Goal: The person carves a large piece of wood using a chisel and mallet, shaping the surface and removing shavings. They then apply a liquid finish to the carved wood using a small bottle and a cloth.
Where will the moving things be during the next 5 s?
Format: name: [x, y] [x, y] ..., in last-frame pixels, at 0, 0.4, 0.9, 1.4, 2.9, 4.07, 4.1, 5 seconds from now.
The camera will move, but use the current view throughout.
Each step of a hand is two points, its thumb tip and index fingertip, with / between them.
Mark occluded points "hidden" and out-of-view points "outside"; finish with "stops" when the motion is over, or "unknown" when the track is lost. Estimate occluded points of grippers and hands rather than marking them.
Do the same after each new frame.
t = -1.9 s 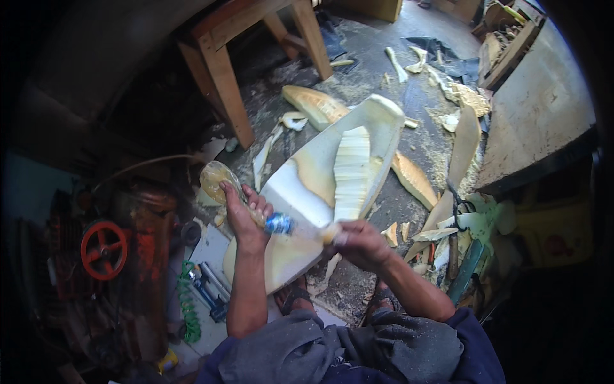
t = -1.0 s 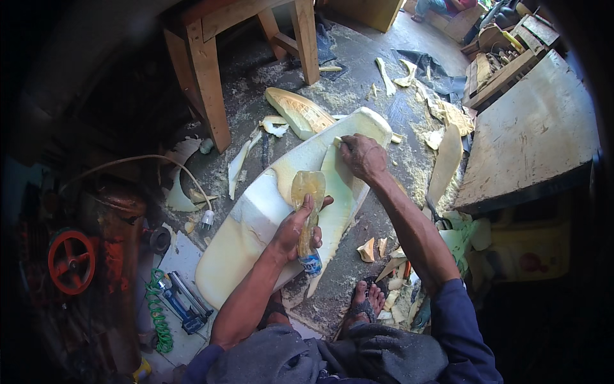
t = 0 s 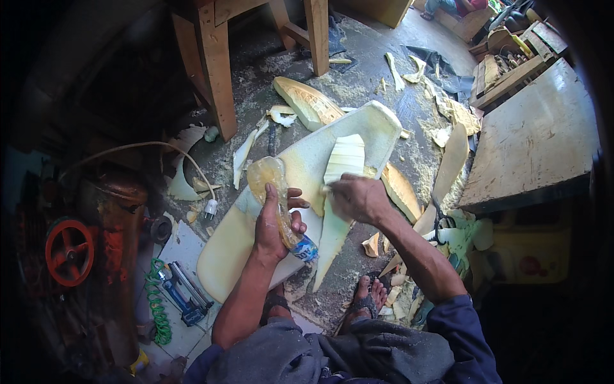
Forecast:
clear plastic glue bottle with blue label: [281, 211] [288, 213] [282, 211] [231, 198] [313, 233] [261, 191] [259, 190] [252, 180]
small foam scrap applicator: [326, 188] [345, 145] [349, 159] [301, 231] [349, 183] [330, 213] [322, 217] [288, 250]
tapered ridged pale foam strip: [339, 197] [340, 200] [340, 198] [342, 193] [337, 195] [335, 159] stops
left hand: [264, 185]/[296, 193] [273, 185]/[303, 196] [264, 185]/[295, 196] [198, 176]/[234, 180] [318, 208]/[329, 228] [237, 166]/[267, 171] [230, 167]/[260, 171] [243, 160]/[261, 173]
right hand: [339, 191]/[332, 185] [349, 163]/[342, 157] [357, 166]/[348, 159] [304, 240]/[299, 227] [359, 191]/[347, 186] [338, 218]/[334, 207] [327, 228]/[322, 218] [296, 261]/[282, 252]

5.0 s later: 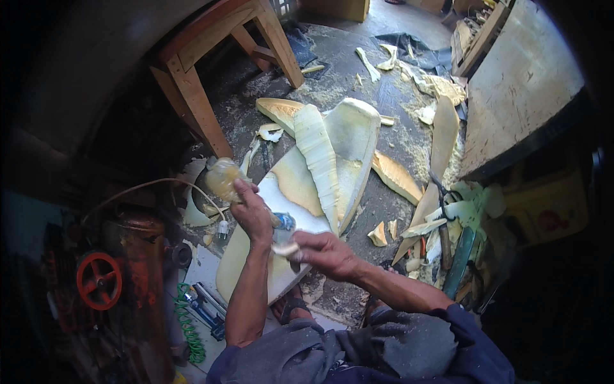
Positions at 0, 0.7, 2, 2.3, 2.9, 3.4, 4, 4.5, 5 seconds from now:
clear plastic glue bottle with blue label: [248, 195] [305, 215] [218, 204] [212, 207] [217, 206] [231, 203] [306, 204] [307, 202] [275, 190]
small foam scrap applicator: [285, 249] [340, 192] [309, 227] [288, 237] [275, 231] [294, 235] [320, 129] [332, 146] [332, 184]
left hand: [236, 179]/[255, 188] [300, 188]/[320, 204] [215, 201]/[231, 192] [182, 201]/[215, 195] [194, 191]/[213, 201] [207, 191]/[231, 205] [292, 187]/[312, 187] [294, 187]/[316, 190] [260, 188]/[283, 173]
right hand: [294, 257]/[281, 252] [348, 195]/[340, 192] [312, 233]/[305, 221] [292, 245]/[286, 233] [281, 241]/[275, 227] [295, 238]/[281, 232] [327, 133]/[322, 128] [343, 152]/[333, 148] [331, 201]/[336, 177]

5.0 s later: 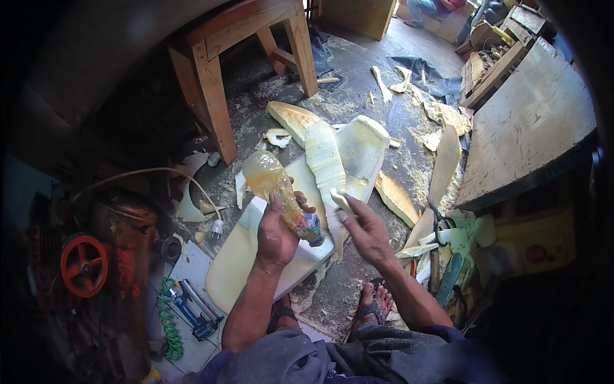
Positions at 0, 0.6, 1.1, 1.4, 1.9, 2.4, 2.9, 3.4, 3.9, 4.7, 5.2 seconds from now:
clear plastic glue bottle with blue label: [283, 197] [270, 213] [272, 201] [232, 200] [220, 208] [240, 206] [302, 219] [305, 221] [310, 223] [259, 202] [238, 207]
small foam scrap applicator: [339, 199] [306, 215] [323, 198] [313, 218] [283, 243] [291, 239] [321, 141] [314, 151] [322, 171] [338, 211] [296, 234]
left hand: [269, 194]/[293, 181] [234, 196]/[273, 204] [243, 192]/[279, 185] [191, 190]/[231, 177] [186, 189]/[217, 192] [213, 193]/[246, 198] [288, 196]/[311, 203] [293, 199]/[315, 202] [300, 201]/[320, 203] [230, 184]/[263, 186] [210, 185]/[236, 190]
right hand: [336, 215]/[343, 192] [299, 253]/[311, 212] [307, 236]/[325, 193] [309, 235]/[311, 215] [286, 253]/[279, 242] [306, 248]/[283, 241] [327, 142]/[322, 140] [326, 153]/[317, 149] [320, 158]/[311, 158] [343, 216]/[338, 207] [299, 241]/[294, 232]

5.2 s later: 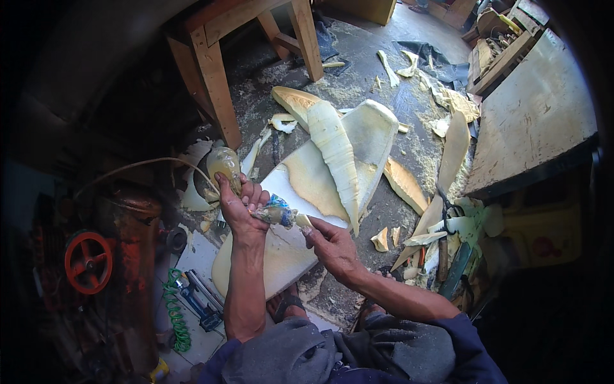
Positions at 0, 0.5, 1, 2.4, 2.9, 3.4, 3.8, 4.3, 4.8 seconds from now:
clear plastic glue bottle with blue label: [243, 195] [256, 187] [301, 203] [319, 206] [268, 204] [243, 205] [245, 206] [267, 197] [305, 214]
small foam scrap applicator: [303, 222] [312, 219] [323, 143] [357, 218] [356, 210] [307, 229] [296, 228] [330, 207] [332, 165]
left hand: [214, 173]/[241, 177] [235, 166]/[261, 182] [287, 178]/[307, 181] [310, 179]/[333, 193] [244, 180]/[275, 183] [212, 184]/[241, 189] [216, 184]/[239, 191] [245, 174]/[271, 185] [292, 187]/[318, 201]
right hand: [306, 229]/[301, 220] [318, 226]/[305, 220] [336, 145]/[328, 141] [368, 225]/[362, 213] [357, 220]/[356, 207] [309, 236]/[305, 225] [298, 238]/[292, 225] [333, 210]/[321, 205] [341, 168]/[333, 163]

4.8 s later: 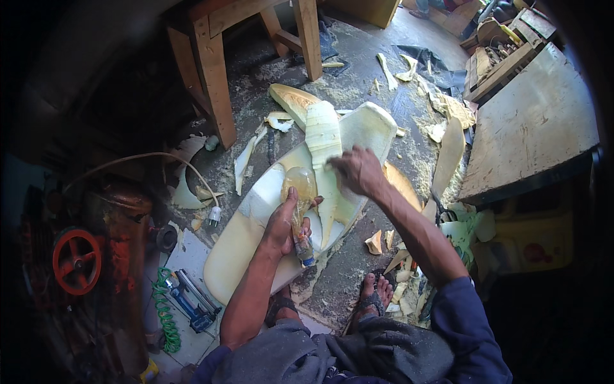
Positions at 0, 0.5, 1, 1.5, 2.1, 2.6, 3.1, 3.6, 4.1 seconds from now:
clear plastic glue bottle with blue label: [300, 215] [301, 216] [263, 211] [266, 200] [216, 203] [221, 201] [263, 216] [265, 220] [273, 218]
small foam scrap applicator: [329, 166] [327, 239] [327, 242] [316, 199] [286, 241] [283, 240] [316, 223] [319, 223] [313, 224]
left hand: [288, 187]/[314, 202] [293, 189]/[315, 204] [239, 188]/[270, 188] [259, 208]/[280, 185] [187, 187]/[223, 184] [203, 183]/[229, 192] [195, 175]/[243, 160] [195, 190]/[239, 175] [212, 196]/[264, 167]
right hand: [338, 170]/[330, 164] [340, 253]/[328, 240] [335, 252]/[327, 236] [303, 248]/[320, 197] [285, 281]/[286, 237] [280, 277]/[283, 237] [306, 257]/[313, 217] [309, 258]/[317, 218] [312, 260]/[314, 217]

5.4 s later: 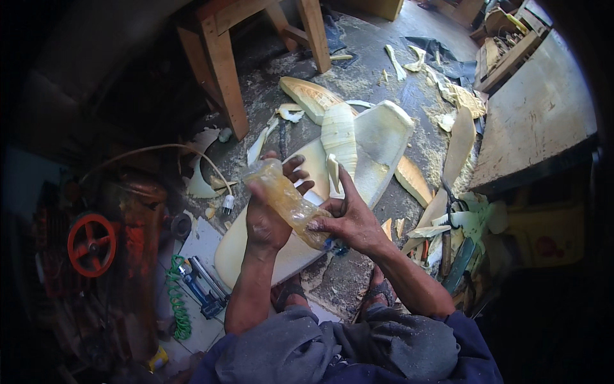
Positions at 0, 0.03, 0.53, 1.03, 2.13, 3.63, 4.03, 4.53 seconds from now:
clear plastic glue bottle with blue label: [289, 204] [292, 198] [239, 184] [230, 189] [302, 202] [295, 201] stops
small foam scrap applicator: [333, 171] [335, 168] [322, 198] [296, 223] [342, 179] hidden [346, 175] [345, 194]
tapered ridged pale foam strip: [340, 154] [340, 154] [340, 154] [340, 154] [339, 163] [337, 169] stops
left hand: [244, 180]/[277, 155] [246, 184]/[281, 158] [216, 169]/[245, 171] [208, 178]/[234, 182] [302, 184]/[314, 195] [289, 183]/[309, 192] stops
right hand: [312, 222]/[337, 164] [312, 219]/[338, 162] [319, 214]/[322, 189] [297, 233]/[290, 222] [353, 178]/[343, 175] [344, 207]/[340, 202] [357, 178]/[351, 172] [359, 185]/[347, 184]

